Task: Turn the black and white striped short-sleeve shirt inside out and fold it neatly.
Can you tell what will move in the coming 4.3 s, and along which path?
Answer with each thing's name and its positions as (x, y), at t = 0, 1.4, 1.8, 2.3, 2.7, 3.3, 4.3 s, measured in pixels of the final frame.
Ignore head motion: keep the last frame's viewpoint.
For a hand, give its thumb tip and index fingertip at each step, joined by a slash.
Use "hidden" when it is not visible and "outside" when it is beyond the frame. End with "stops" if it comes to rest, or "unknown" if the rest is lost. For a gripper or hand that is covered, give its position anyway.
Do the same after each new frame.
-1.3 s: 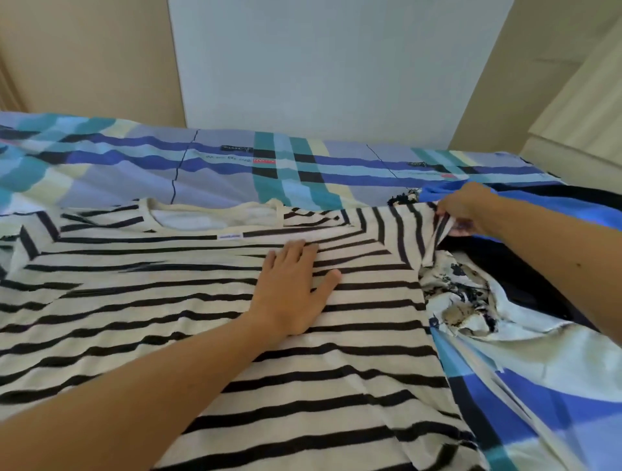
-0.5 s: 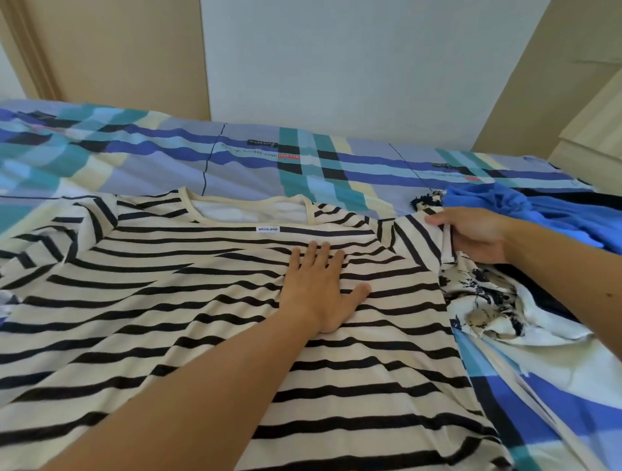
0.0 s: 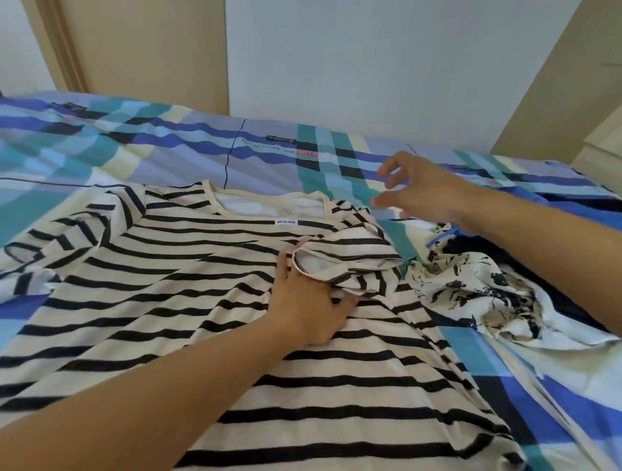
black and white striped shirt: (253, 359) (292, 353) (243, 353) (233, 365) (203, 365) (203, 339) (211, 351)
left hand: (357, 289)/(342, 248) (295, 225)/(311, 226) (251, 269)/(262, 243) (66, 253)/(56, 244) (5, 196)/(2, 200) (15, 189)/(7, 193) (131, 156)/(122, 155)
right hand: (367, 200)/(375, 180) (375, 289)/(370, 293) (316, 303)/(319, 265) (100, 285)/(135, 253) outside/(24, 258) outside/(7, 260) (179, 222)/(212, 192)

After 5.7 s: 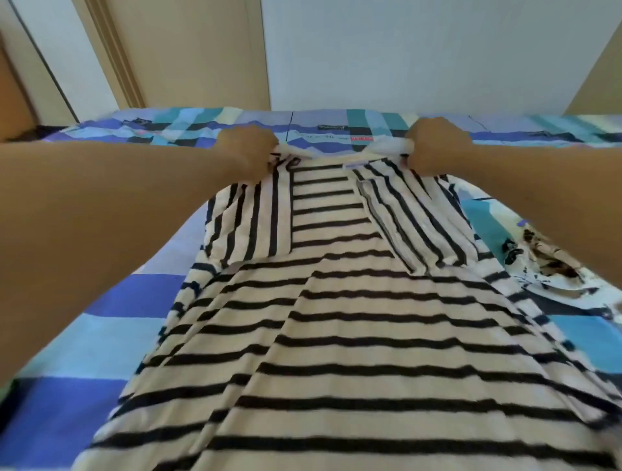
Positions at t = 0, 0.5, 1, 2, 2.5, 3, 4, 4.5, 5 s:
black and white striped shirt: (340, 311) (364, 414) outside outside outside outside outside outside outside
left hand: (267, 165)/(263, 156) (260, 150)/(246, 132) outside unknown
right hand: (401, 167)/(412, 154) (474, 173)/(484, 165) outside outside unknown

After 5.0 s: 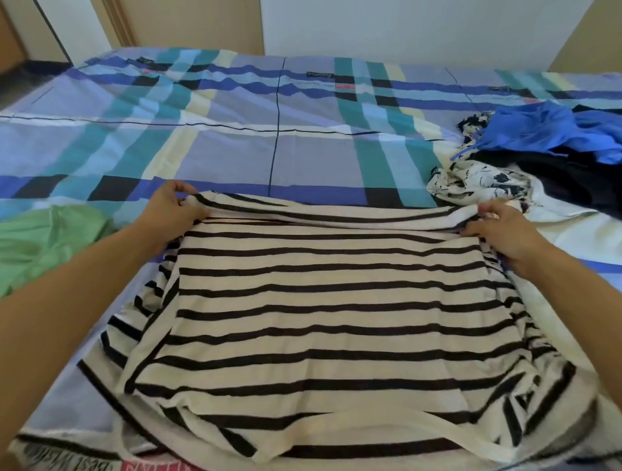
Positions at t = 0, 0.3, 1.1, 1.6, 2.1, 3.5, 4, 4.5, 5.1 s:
black and white striped shirt: (330, 325) (334, 321) (355, 411) (354, 388) (355, 339) (271, 324) (241, 329) (223, 334) (237, 392)
left hand: (213, 211)/(198, 194) (218, 202)/(216, 195) (86, 402)/(81, 380) (233, 289)/(223, 281) (228, 241)/(197, 251) (249, 265)/(269, 252) (183, 279)/(175, 224) (330, 338)/(320, 237) (296, 233)/(281, 270)
right hand: (457, 232)/(466, 213) (452, 221)/(448, 216) (591, 414)/(581, 376) (456, 312)/(444, 270) (485, 287)/(491, 296) (395, 340)/(377, 282) (410, 286)/(393, 245) (378, 256)/(390, 277) (323, 307)/(309, 233)

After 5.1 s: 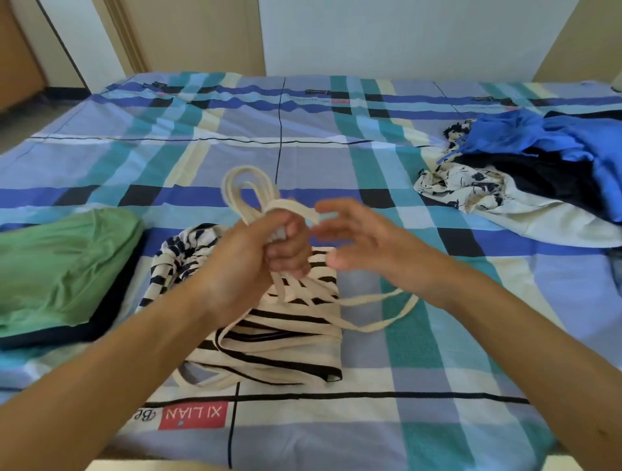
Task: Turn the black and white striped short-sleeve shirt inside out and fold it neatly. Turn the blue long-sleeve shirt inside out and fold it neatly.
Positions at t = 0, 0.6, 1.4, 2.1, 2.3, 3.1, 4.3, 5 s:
black and white striped shirt: (262, 316) (209, 323) (180, 348) (206, 329) (175, 346) (95, 310) outside (121, 200)
left hand: (300, 213)/(290, 238) (211, 175)/(194, 198) (241, 300)/(262, 242) (238, 305)/(236, 266) (207, 278)/(204, 277) (162, 240)/(130, 214) outside (320, 200)/(296, 176)
right hand: (322, 267)/(311, 217) (353, 392)/(330, 318) (274, 274)/(256, 253) (260, 346)/(248, 298) (305, 287)/(302, 261) (267, 273)/(253, 221) (36, 272)/(77, 235) (327, 189)/(341, 157)

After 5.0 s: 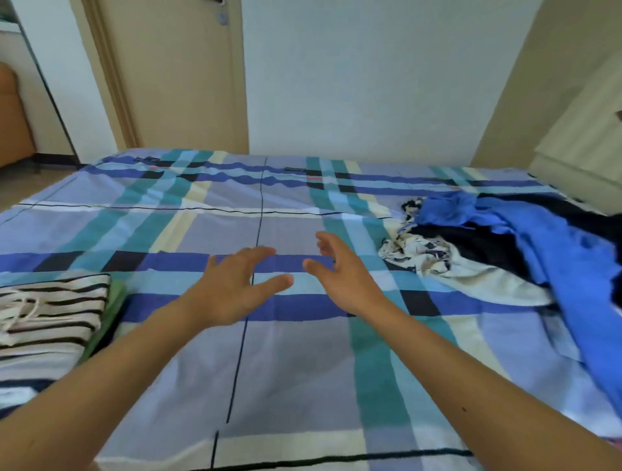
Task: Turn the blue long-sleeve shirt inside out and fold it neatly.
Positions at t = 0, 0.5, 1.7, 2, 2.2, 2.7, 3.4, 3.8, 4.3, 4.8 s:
blue long-sleeve shirt: (554, 248) (554, 248) (367, 275) (339, 278) (322, 279) (324, 288) (316, 294) (338, 307) (332, 364) (348, 285)
left hand: (298, 271)/(277, 248) (330, 311)/(326, 287) (311, 307)/(324, 306) (271, 273)/(281, 275) (235, 252)/(241, 252) (313, 336)/(314, 306) (299, 308)/(305, 294) (347, 417)/(327, 409) (331, 370)/(337, 369) (273, 266)/(260, 268)
right hand: (304, 259)/(315, 232) (454, 268)/(465, 257) (312, 349)/(309, 341) (371, 315)/(373, 276) (385, 314)/(379, 305) (339, 321)/(350, 327) (322, 326)/(322, 316) (341, 357)/(297, 344) (338, 382)/(326, 379) (446, 233)/(442, 229)

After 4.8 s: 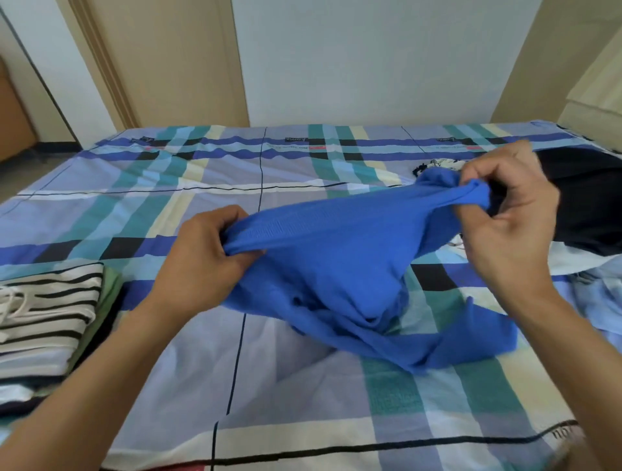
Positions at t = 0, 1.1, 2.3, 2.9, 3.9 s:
blue long-sleeve shirt: (350, 262) (357, 117) (320, 196) (316, 180) (373, 100)
left hand: (261, 248)/(246, 250) outside outside outside outside
right hand: (459, 198)/(455, 194) outside (401, 75)/(406, 85) outside unknown

